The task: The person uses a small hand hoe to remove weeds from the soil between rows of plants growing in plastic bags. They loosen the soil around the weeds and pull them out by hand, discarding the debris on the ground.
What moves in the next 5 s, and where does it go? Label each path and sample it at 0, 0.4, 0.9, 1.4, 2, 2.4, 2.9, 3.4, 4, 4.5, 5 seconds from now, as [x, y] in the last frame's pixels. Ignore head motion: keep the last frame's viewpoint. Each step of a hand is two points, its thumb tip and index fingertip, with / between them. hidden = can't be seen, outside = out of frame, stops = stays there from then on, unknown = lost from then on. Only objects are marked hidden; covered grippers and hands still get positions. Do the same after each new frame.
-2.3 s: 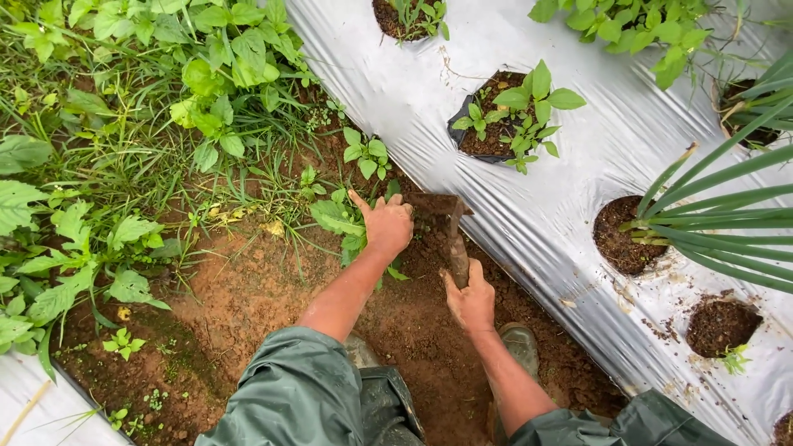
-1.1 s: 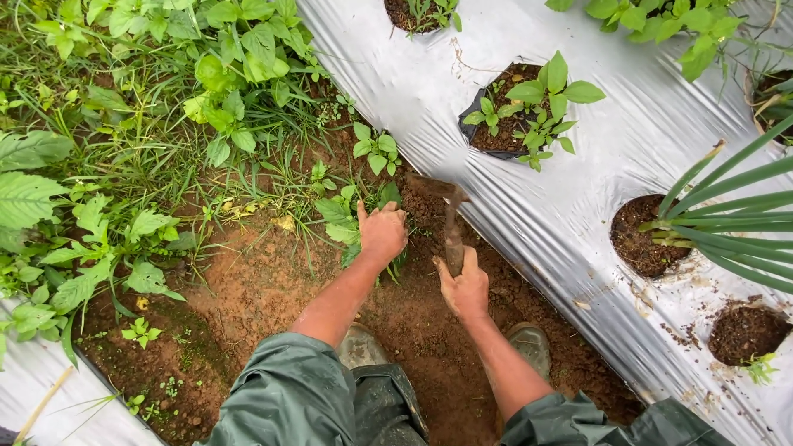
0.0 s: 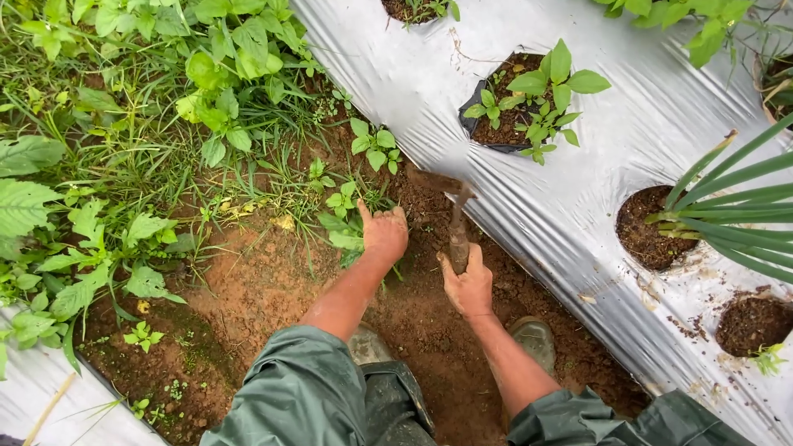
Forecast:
small hand hoe: [458, 208] [448, 210] [444, 225] [464, 227] [475, 236] [469, 247] [500, 243] [546, 237] [558, 234] [565, 234] [538, 233]
bunch of leafy weeds: [352, 232] [350, 235] [346, 232] [344, 224] [344, 212] [339, 213] [354, 224] [354, 224] [354, 224] [354, 224] [344, 224]
left hand: [398, 233]/[394, 226] [395, 235]/[394, 232] [395, 238]/[396, 231] [393, 244]/[394, 238] [376, 249]/[387, 244] [378, 245]/[392, 240] [423, 255]/[430, 246] [430, 259]/[433, 254] [465, 254]/[454, 258] [482, 233]/[482, 244] [408, 236]/[405, 231]
right hand: [441, 261]/[458, 255] [433, 258]/[453, 255] [434, 270]/[452, 265] [450, 275]/[467, 272] [458, 290]/[476, 287] [459, 300]/[478, 293] [478, 292]/[497, 284] [508, 280]/[529, 279] [513, 274]/[532, 275] [514, 271]/[535, 281] [497, 278]/[517, 272]

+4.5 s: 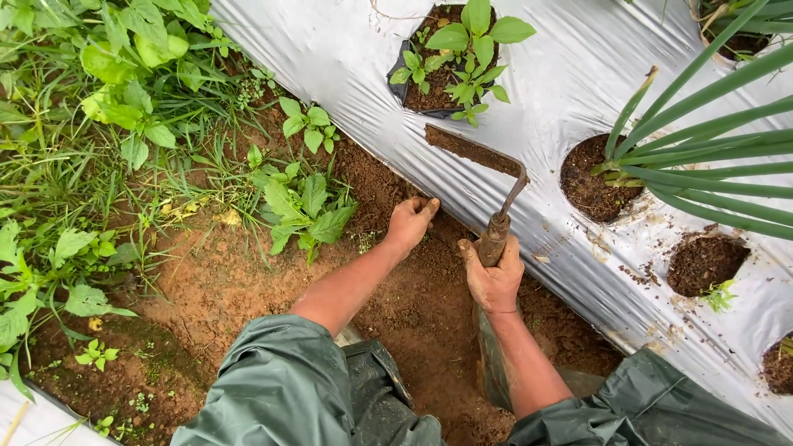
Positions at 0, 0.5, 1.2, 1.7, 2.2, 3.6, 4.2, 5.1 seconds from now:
small hand hoe: [512, 196] [487, 198] [434, 199] [397, 197] [425, 223] [411, 224] [402, 222] [422, 247]
bunch of leafy weeds: [302, 211] [293, 211] [279, 224] [279, 228] [281, 232] [279, 234] [272, 236] [281, 257]
left hand: [436, 204]/[438, 215] [361, 216]/[357, 211] [326, 215]/[326, 208] [326, 218]/[328, 216] [330, 234]/[334, 217] [342, 227]/[348, 220] [342, 229]/[343, 225] [279, 260]/[328, 234]
right hand: [464, 240]/[486, 247] [451, 248]/[471, 240] [414, 253]/[434, 247] [384, 247]/[403, 242] [401, 269]/[414, 268] [373, 257]/[383, 259] [364, 257]/[375, 259] [388, 275]/[398, 276]

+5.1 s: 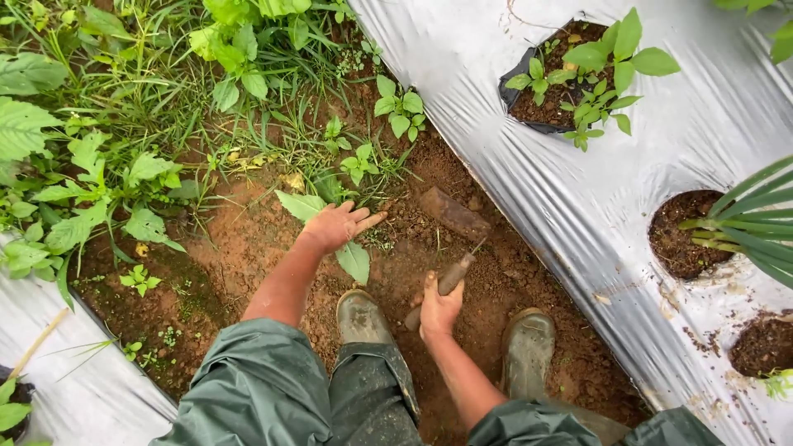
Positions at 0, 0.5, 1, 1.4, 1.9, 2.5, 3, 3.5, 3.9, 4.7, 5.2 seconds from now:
small hand hoe: [473, 250] [462, 238] [460, 256] [436, 278] [456, 248] [444, 262] [509, 272] [559, 258] [566, 255] [498, 289] [527, 288]
bunch of leafy weeds: [330, 225] [327, 227] [327, 242] [368, 237] [324, 247] [338, 261] [383, 242] [416, 231] [423, 218] [328, 256] [403, 235]
left hand: [328, 228]/[381, 215] [345, 234]/[378, 224] [343, 257]/[378, 238] [378, 273]/[424, 266] [348, 263]/[372, 244] [369, 285]/[383, 241] [395, 286]/[428, 248] [442, 254]/[462, 251] [448, 245]/[447, 250] [352, 257]/[356, 240] [409, 267]/[450, 272]
right hand: [433, 270]/[441, 273] [420, 258]/[429, 258] [423, 287]/[428, 287] [407, 300]/[409, 305] [416, 262]/[425, 262] [417, 289]/[421, 295] [468, 297]/[475, 301] [498, 286]/[507, 286] [504, 286]/[512, 283] [460, 306]/[462, 313] [479, 309]/[485, 310]

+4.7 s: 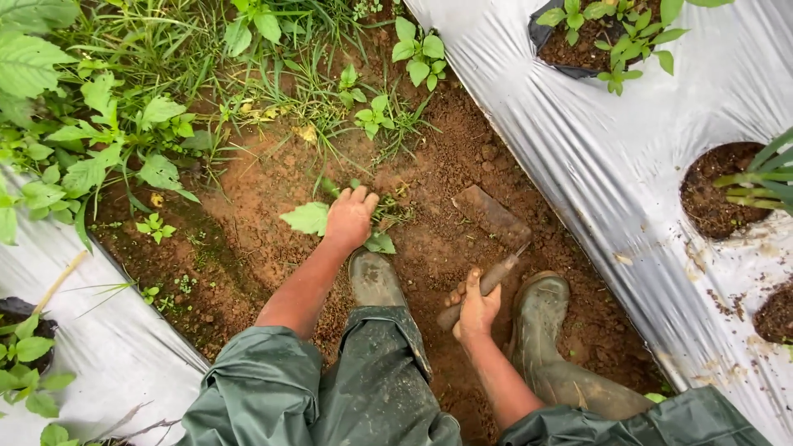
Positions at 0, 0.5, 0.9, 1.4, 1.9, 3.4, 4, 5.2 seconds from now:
small hand hoe: [514, 254] [544, 254] [514, 232] [455, 172] [450, 161] [443, 146] [434, 140] [432, 151]
bunch of leafy weeds: [343, 218] [419, 198] [327, 211] [318, 224] [326, 215] [316, 214] stops
left hand: [366, 219]/[371, 203] [424, 231]/[466, 237] [346, 198]/[337, 178] [338, 233]/[342, 199] [344, 206]/[355, 191] [335, 204]/[345, 188] stops
right hand: [475, 270]/[476, 277] [494, 273]/[500, 275] [469, 253]/[475, 254] [412, 185]/[420, 190] [407, 175]/[422, 181] [399, 162]/[427, 169] [395, 158]/[404, 165] [396, 175]/[405, 179]

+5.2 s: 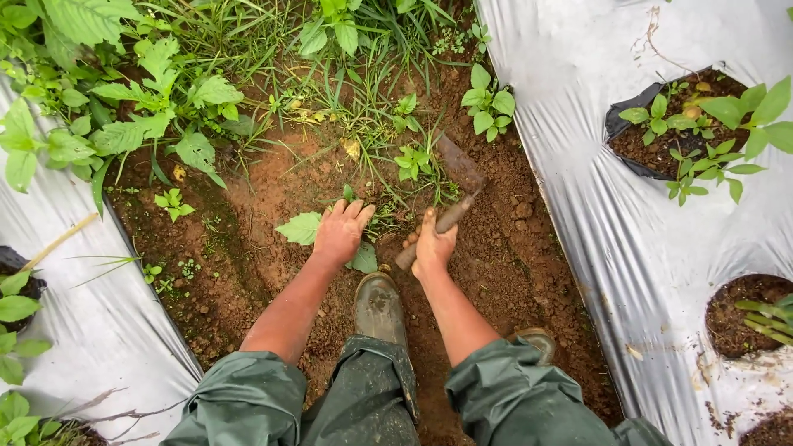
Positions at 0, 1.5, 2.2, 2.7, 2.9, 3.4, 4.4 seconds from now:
small hand hoe: [471, 196] [469, 230] [485, 204] [488, 223] [465, 197] [435, 203] [520, 251]
bunch of leafy weeds: [335, 230] [323, 229] [336, 230] [332, 231] [329, 233] [326, 230] [323, 202]
left hand: [356, 223]/[370, 213] [346, 222]/[350, 217] [358, 233]/[382, 219] [352, 229]/[370, 213] [351, 233]/[370, 215] [343, 230]/[360, 207] [321, 192]/[303, 178]
right hand: [431, 211]/[437, 216] [435, 252]/[436, 256] [442, 215]/[452, 221] [448, 235]/[450, 239] [429, 207]/[430, 212] [412, 229]/[416, 237] [477, 269]/[479, 272]

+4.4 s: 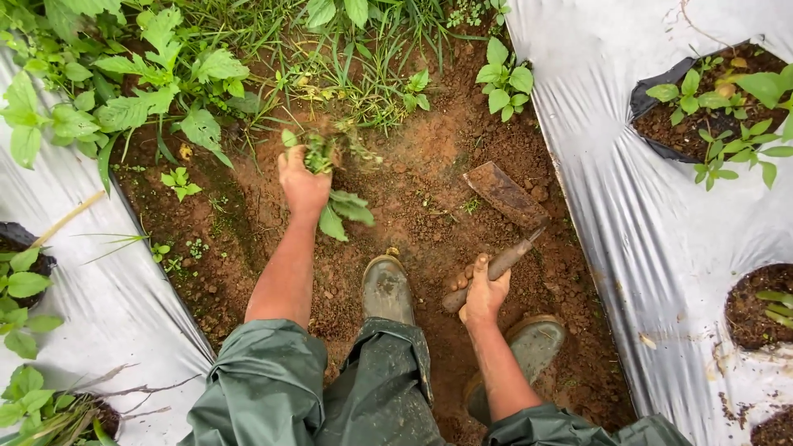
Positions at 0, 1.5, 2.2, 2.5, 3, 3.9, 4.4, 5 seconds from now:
small hand hoe: [530, 235] [554, 239] [544, 239] [545, 239] [557, 238] [502, 223] [478, 172] [459, 123]
bunch of leafy weeds: [330, 180] [416, 204] [395, 179] [401, 185] [432, 188] [333, 191] [357, 212] [341, 207]
left hand: [327, 170]/[309, 154] [432, 209]/[450, 205] [390, 190]/[390, 162] [400, 236]/[399, 187] [428, 187]/[470, 183] [334, 205]/[334, 170] [380, 200]/[385, 195] [356, 195]/[369, 178]
right hand: [485, 253]/[487, 256] [497, 258]/[500, 261] [493, 258]/[496, 262] [493, 257]/[495, 259] [501, 255]/[506, 254] [458, 248]/[461, 252] [443, 176]/[443, 184] [430, 138]/[429, 145]

